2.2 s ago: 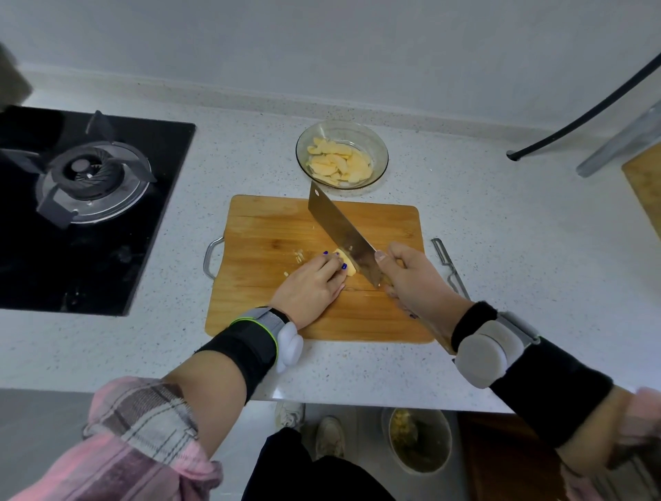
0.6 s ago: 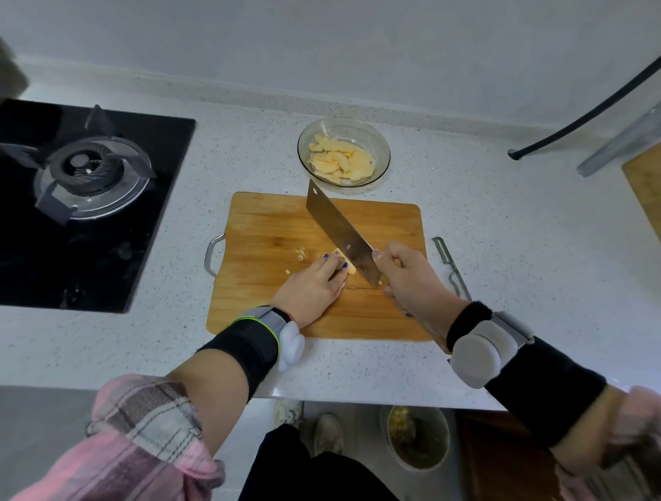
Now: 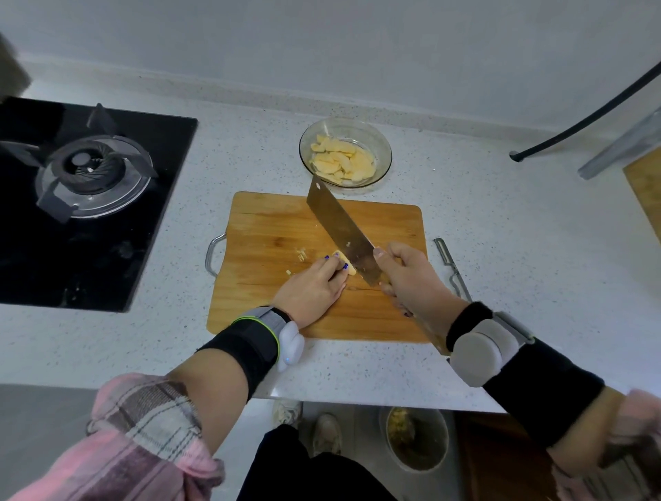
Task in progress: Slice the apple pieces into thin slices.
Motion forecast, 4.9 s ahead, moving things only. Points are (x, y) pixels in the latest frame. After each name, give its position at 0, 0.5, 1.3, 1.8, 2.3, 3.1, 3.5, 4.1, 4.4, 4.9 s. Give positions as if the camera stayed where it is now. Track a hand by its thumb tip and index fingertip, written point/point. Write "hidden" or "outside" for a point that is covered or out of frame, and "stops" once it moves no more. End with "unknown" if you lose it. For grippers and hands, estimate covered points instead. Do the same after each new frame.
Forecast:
left hand: (344, 280)/(337, 271) (341, 281)/(335, 272) (341, 282)/(336, 273) (342, 283)/(336, 276) (337, 275)/(328, 268) (344, 263)/(347, 244) (341, 259)/(336, 254) (342, 268)/(339, 268) stops
right hand: (375, 246)/(388, 267) (371, 246)/(386, 268) (371, 248)/(385, 269) (360, 248)/(372, 269) (372, 249)/(385, 270) (384, 239)/(399, 261) (382, 243)/(398, 264) (372, 246)/(387, 267) (371, 248)/(386, 269) (368, 250)/(382, 271)

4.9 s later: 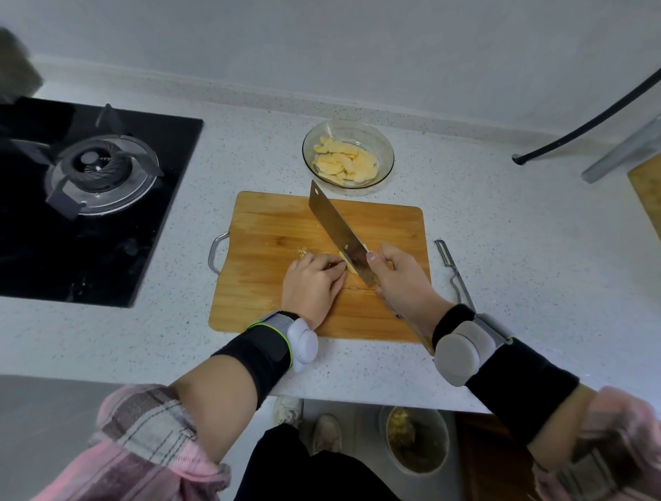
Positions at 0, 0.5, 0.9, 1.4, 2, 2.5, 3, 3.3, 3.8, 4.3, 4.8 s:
steel cleaver with wooden handle: (357, 254) (354, 255) (357, 248) (365, 264) (367, 300) (364, 283) (363, 270) (363, 277) (368, 226) (365, 170) (366, 166)
peeled apple piece: (348, 263) (354, 258) (345, 263) (357, 257) (365, 265) (361, 261) (358, 249) (357, 254) (361, 203) (359, 139) hidden
left hand: (343, 269)/(344, 270) (345, 268)/(344, 268) (339, 264)/(335, 254) (278, 216)/(290, 213) (361, 249)/(378, 237) (362, 259)/(375, 247) (367, 255)/(368, 242) (365, 271)/(369, 244) (371, 224)/(373, 193) (362, 163)/(372, 144) (344, 136)/(357, 117)
right hand: (369, 249)/(382, 270) (364, 252)/(372, 273) (375, 245)/(384, 265) (386, 273)/(408, 282) (380, 324)/(397, 307) (374, 308)/(392, 288) (364, 295)/(384, 279) (364, 305)/(383, 286) (370, 255)/(395, 237) (366, 192)/(385, 178) (369, 190)/(390, 177)

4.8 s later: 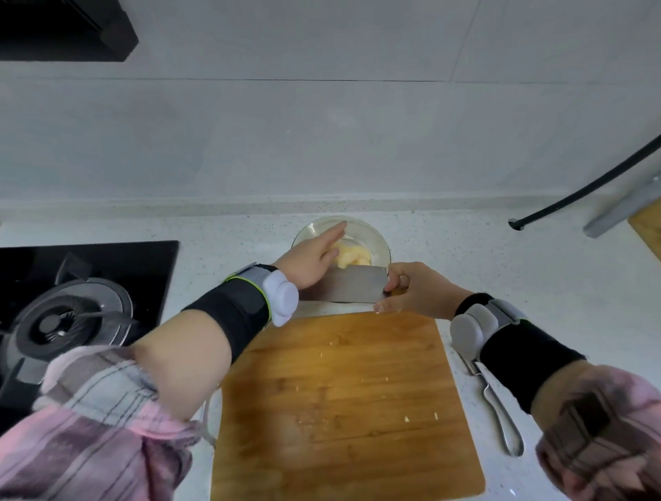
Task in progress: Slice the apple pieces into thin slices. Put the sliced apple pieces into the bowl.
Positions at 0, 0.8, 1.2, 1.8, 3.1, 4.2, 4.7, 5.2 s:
steel cleaver with wooden handle: (366, 284) (374, 300) (381, 274) (393, 299) (446, 333) outside outside outside
left hand: (335, 249)/(346, 225) (333, 251)/(340, 231) (298, 242)/(302, 227) (291, 271)/(303, 235) (358, 293)/(364, 285) outside outside outside
right hand: (374, 311)/(395, 294) (380, 326)/(404, 311) (400, 291)/(422, 301) (398, 325)/(428, 326) (476, 325)/(468, 350) outside outside outside

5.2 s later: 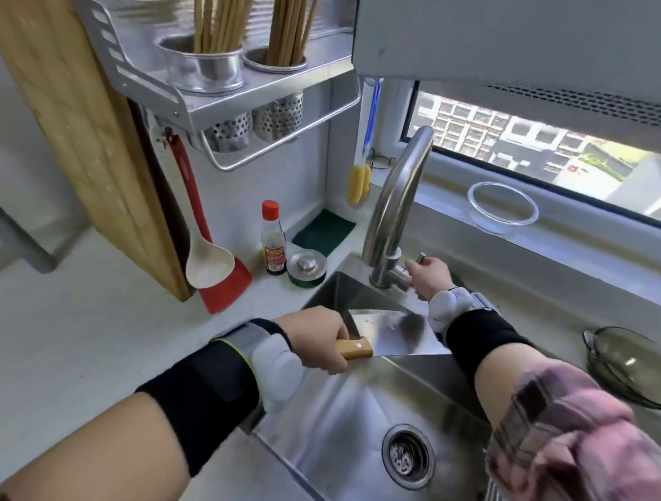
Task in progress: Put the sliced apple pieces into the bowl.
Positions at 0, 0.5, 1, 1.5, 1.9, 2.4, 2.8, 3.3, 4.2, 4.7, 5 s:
steel cleaver with wooden handle: (378, 337) (382, 345) (366, 348) (359, 351) (345, 361) (344, 365) (360, 364) (377, 377) (371, 347) (405, 359) (409, 369)
steel faucet lever: (418, 262) (414, 271) (414, 274) (415, 275) (421, 271) stops
left hand: (338, 364)/(337, 361) (337, 372)/(333, 365) (322, 378)/(319, 375) (315, 379)/(312, 376) (305, 387)/(304, 380) (304, 403)/(300, 400) (349, 424)/(347, 424) (342, 359)/(339, 375) (379, 384)/(383, 348) (322, 353)/(317, 344) (364, 344)/(360, 346)
right hand: (407, 266)/(410, 276) (418, 261)/(410, 271) (419, 263)/(412, 271) (421, 267)/(413, 277) (365, 326)/(357, 314) (403, 359)/(403, 362) (341, 377)/(354, 388) (379, 381)/(379, 385) (389, 384)/(395, 348) (426, 387)/(432, 358) (418, 381)/(433, 375)

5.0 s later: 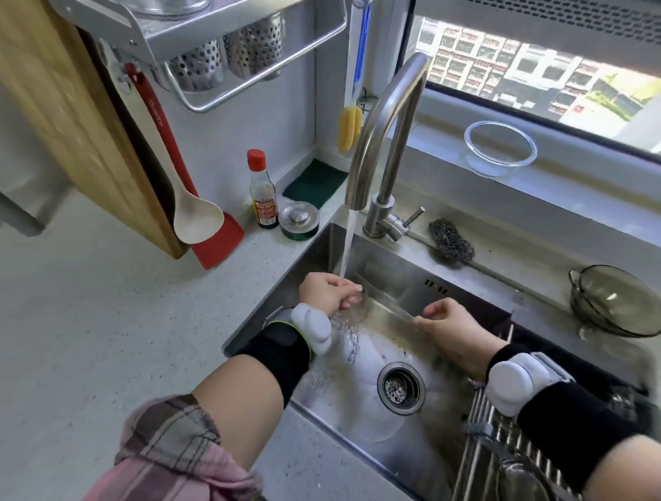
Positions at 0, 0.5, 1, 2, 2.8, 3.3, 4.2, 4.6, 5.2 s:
steel cleaver with wooden handle: (401, 311) (378, 331) (356, 331) (330, 314) (347, 335) (232, 318) outside outside outside
steel faucet lever: (413, 217) (413, 217) (413, 217) (399, 219) (409, 214) stops
left hand: (358, 290)/(354, 292) (322, 318)/(325, 297) (348, 315)/(335, 368) (323, 305)/(319, 325) (349, 338)/(353, 354) (147, 381)/(162, 394) outside outside outside
right hand: (409, 321)/(423, 315) (391, 324)/(389, 342) (365, 325)/(351, 335) (405, 221)/(398, 215) (334, 319)/(343, 337) (206, 338)/(200, 355) outside outside outside

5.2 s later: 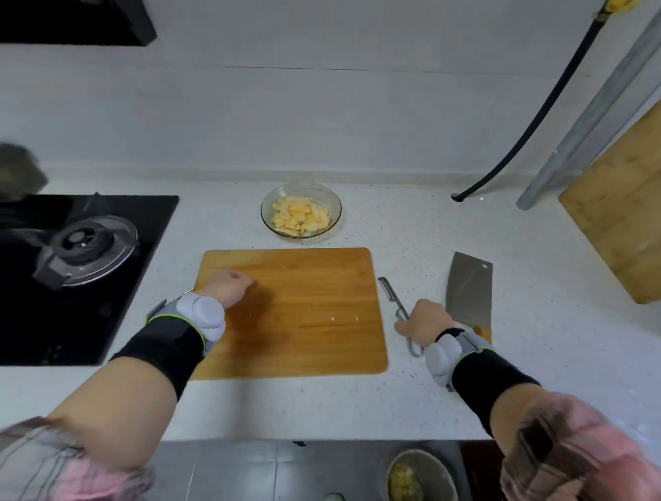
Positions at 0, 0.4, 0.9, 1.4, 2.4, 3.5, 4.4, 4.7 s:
bamboo cutting board with metal handle: (286, 310) (286, 310) (285, 313) (289, 292) outside outside outside outside
metal vegetable peeler: (401, 312) (390, 295) (393, 287) (408, 286) outside outside outside outside
left hand: (254, 278)/(254, 285) (204, 305)/(183, 313) (201, 301)/(190, 313) (215, 238)/(201, 262) outside outside outside outside
right hand: (400, 324)/(416, 327) (386, 302)/(393, 313) (389, 288)/(383, 300) (400, 294)/(392, 307) outside outside outside outside

